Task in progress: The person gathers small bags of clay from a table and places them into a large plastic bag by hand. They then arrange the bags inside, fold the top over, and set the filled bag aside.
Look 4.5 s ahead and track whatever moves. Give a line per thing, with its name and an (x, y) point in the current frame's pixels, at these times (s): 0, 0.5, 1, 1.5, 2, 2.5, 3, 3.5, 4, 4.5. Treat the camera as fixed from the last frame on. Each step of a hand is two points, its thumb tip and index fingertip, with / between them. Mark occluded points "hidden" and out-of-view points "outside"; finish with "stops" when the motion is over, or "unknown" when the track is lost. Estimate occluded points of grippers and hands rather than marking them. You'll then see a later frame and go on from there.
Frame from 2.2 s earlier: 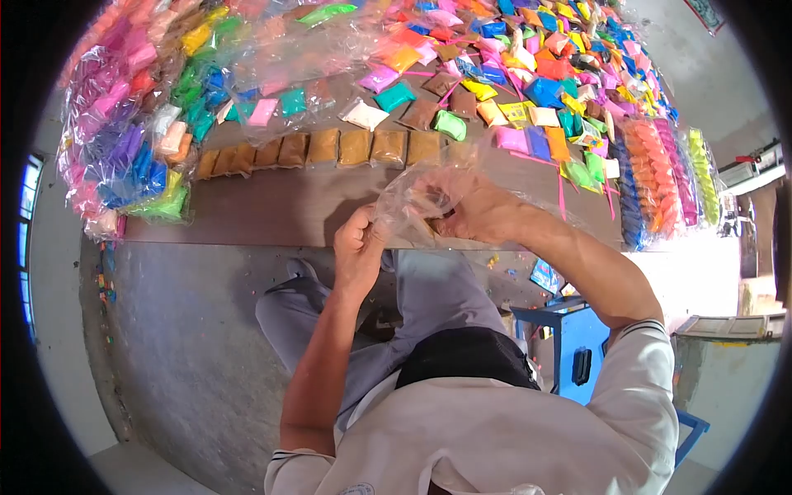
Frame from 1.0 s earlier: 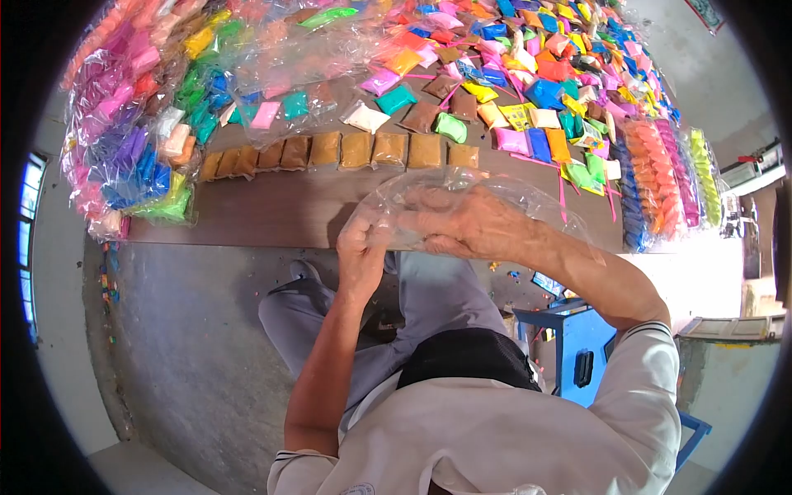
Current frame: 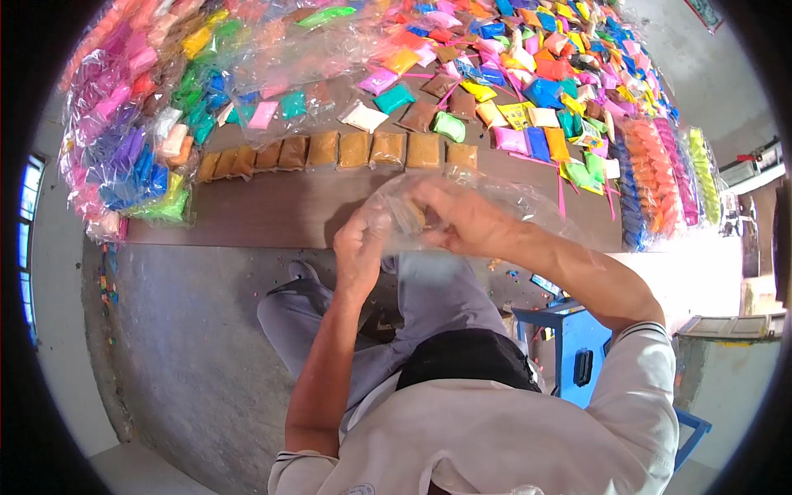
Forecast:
large clear plastic bag: (445, 208) (457, 213) (465, 210) (475, 217) (471, 222) (473, 223) (467, 226) (464, 228) (467, 231) (476, 224)
pair of brown clay packets: (437, 153) (437, 153) (437, 153) (437, 153) (437, 153) (437, 153) (434, 153) (419, 154) (447, 169) (598, 155)
right hand: (427, 230)/(408, 196) (468, 247)/(444, 205) (535, 264)/(520, 269) (534, 307)/(517, 320) (590, 291)/(591, 283) (481, 164)/(475, 150) (461, 173)/(447, 140) (436, 169)/(415, 133) (463, 187)/(437, 149) (632, 179)/(581, 129)

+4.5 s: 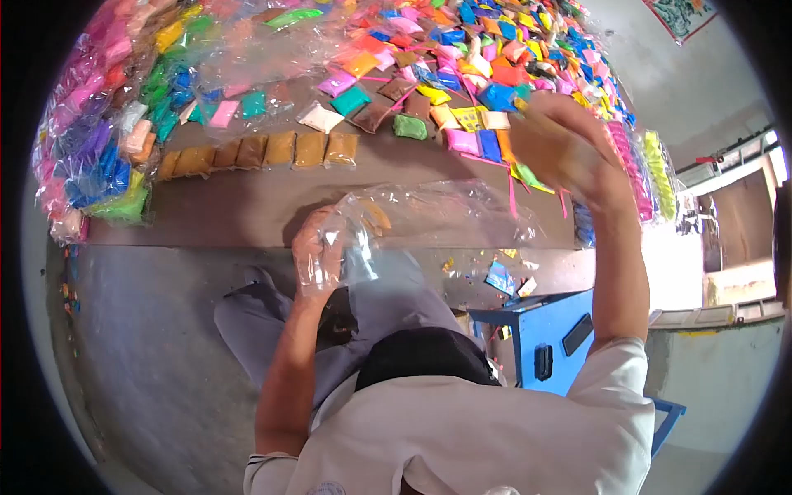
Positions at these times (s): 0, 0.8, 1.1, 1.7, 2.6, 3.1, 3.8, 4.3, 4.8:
large clear plastic bag: (427, 220) (399, 211) (404, 205) (404, 205) (427, 215) (412, 215) (402, 216) (429, 216) (421, 214)
pair of brown clay packets: (544, 148) (446, 204) (405, 205) (387, 206) (393, 206) (389, 206) (386, 203) (392, 206) (393, 207)
pair of brown clay packets: (325, 148) (325, 148) (325, 148) (325, 148) (325, 148) (317, 150) (297, 158) (541, 78) (481, 252)
right hand: (577, 167)/(528, 125) (446, 225)/(430, 184) (403, 196)/(398, 196) (391, 192)/(406, 212) (459, 159)/(454, 178) (338, 162)/(333, 134) (302, 167)/(280, 133) (595, 69)/(491, 7) (494, 252)/(465, 210)

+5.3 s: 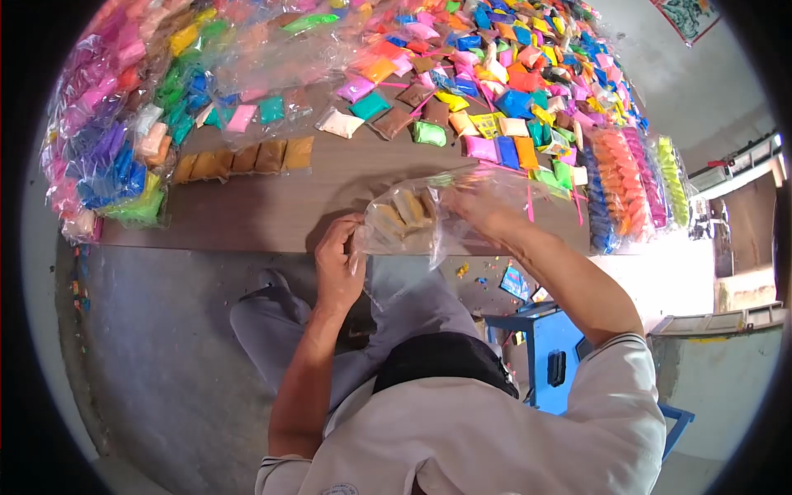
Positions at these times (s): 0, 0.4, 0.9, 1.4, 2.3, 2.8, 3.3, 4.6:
large clear plastic bag: (433, 217) (433, 214) (443, 217) (418, 207) (389, 209) (388, 214) (439, 210) (435, 205)
pair of brown clay packets: (285, 155) (285, 155) (285, 155) (285, 155) (265, 151) (259, 155) (571, 143) (455, 190)
right hand: (438, 194)/(437, 198) (442, 211)/(440, 204) (472, 278)/(458, 273) (313, 172)/(308, 150) (260, 149)/(268, 140) (264, 175)/(257, 154) (673, 197)/(498, 45) (454, 197)/(449, 178)

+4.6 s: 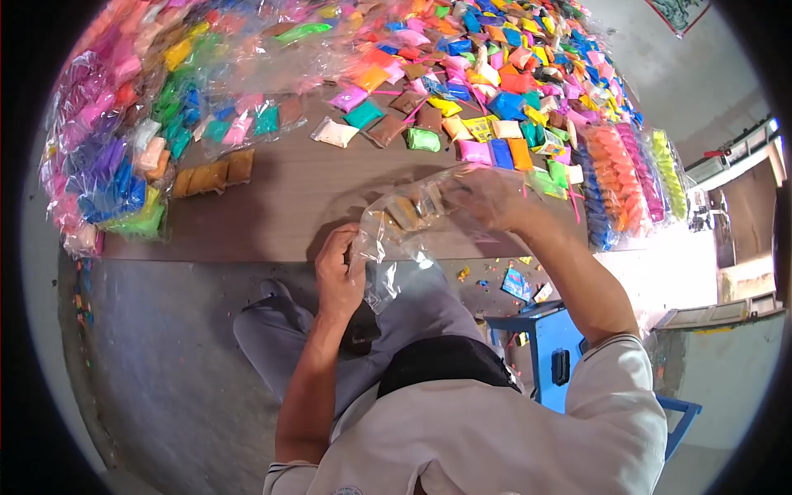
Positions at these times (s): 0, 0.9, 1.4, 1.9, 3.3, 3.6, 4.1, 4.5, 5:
large clear plastic bag: (431, 210) (414, 221) (382, 244) (380, 239) (451, 212) (445, 209) (442, 205) stops
pair of brown clay packets: (229, 171) (229, 171) (220, 174) (213, 176) (511, 252) (512, 228) (477, 196) (464, 184) (462, 181)
right hand: (449, 201)/(444, 183) (272, 175)/(269, 162) (230, 185)/(226, 171) (210, 184)/(210, 153) (539, 263)/(502, 225) (532, 234)/(502, 203) (482, 207)/(492, 189) (474, 196)/(474, 174) (479, 193)/(474, 179)

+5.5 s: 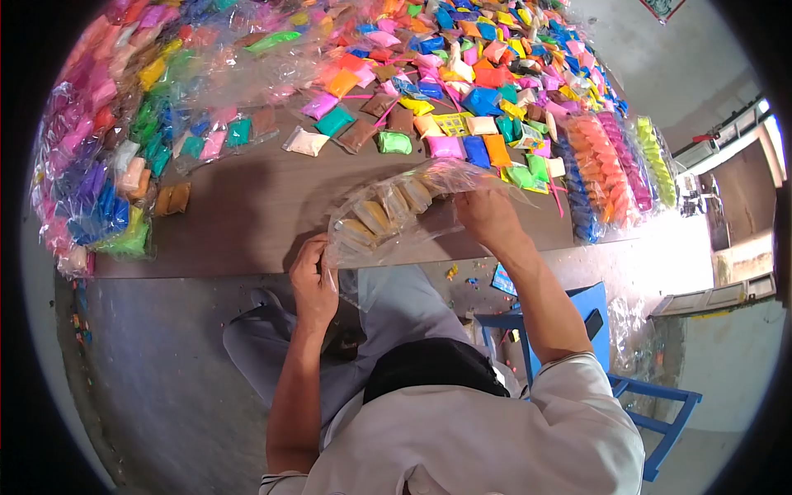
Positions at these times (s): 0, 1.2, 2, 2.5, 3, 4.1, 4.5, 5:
large clear plastic bag: (408, 210) (397, 218) (392, 216) (412, 213) (416, 211) (410, 213) (400, 216) (402, 214)
pair of brown clay packets: (433, 182) (421, 193) (430, 188) stops
brown clay packet: (179, 197) (179, 197) (173, 205) (160, 362) (441, 368) (520, 265) (476, 226) (464, 175)
right hand: (459, 192)/(451, 176) (205, 187)/(208, 185) (173, 216)/(179, 200) (167, 350)/(170, 353) (440, 342)/(418, 343) (524, 265)/(519, 262) (486, 221)/(480, 213) (477, 188)/(487, 172)

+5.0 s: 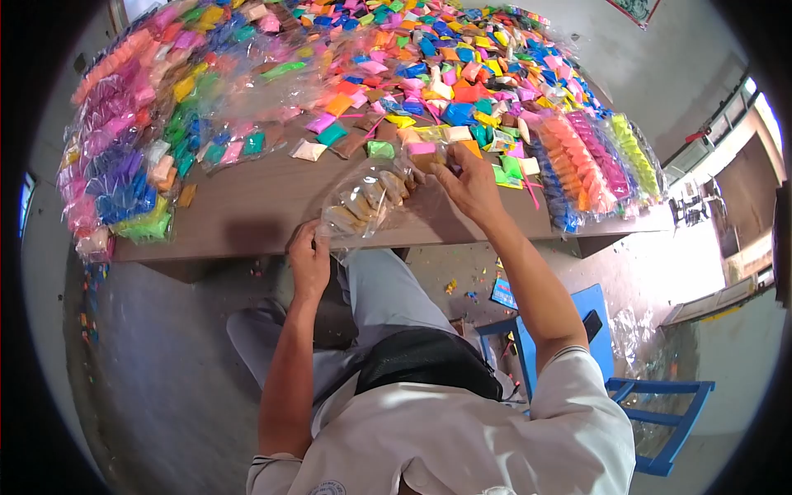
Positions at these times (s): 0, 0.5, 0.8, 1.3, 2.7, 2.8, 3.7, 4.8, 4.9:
large clear plastic bag: (377, 196) (380, 197) (377, 199) (372, 199) (359, 197) (364, 197) (382, 193) stops
pair of brown clay packets: (391, 186) (390, 185) (389, 185) (386, 185) (372, 183) (375, 184) (388, 185) stops
brown clay packet: (427, 161) (431, 160) (417, 160) (406, 162) hidden hidden (405, 168) (416, 171) (415, 171)
brown clay packet: (187, 196) (187, 196) (187, 196) (187, 196) (187, 196) (184, 201) (165, 336) (489, 213) (490, 214)
right hand: (436, 169)/(446, 157) (438, 169)/(445, 161) (427, 155)/(436, 154) (417, 159)/(427, 160) (184, 218)/(181, 188) (181, 217)/(181, 188) (176, 325)/(177, 326) (507, 203)/(512, 202) (497, 206)/(504, 205)

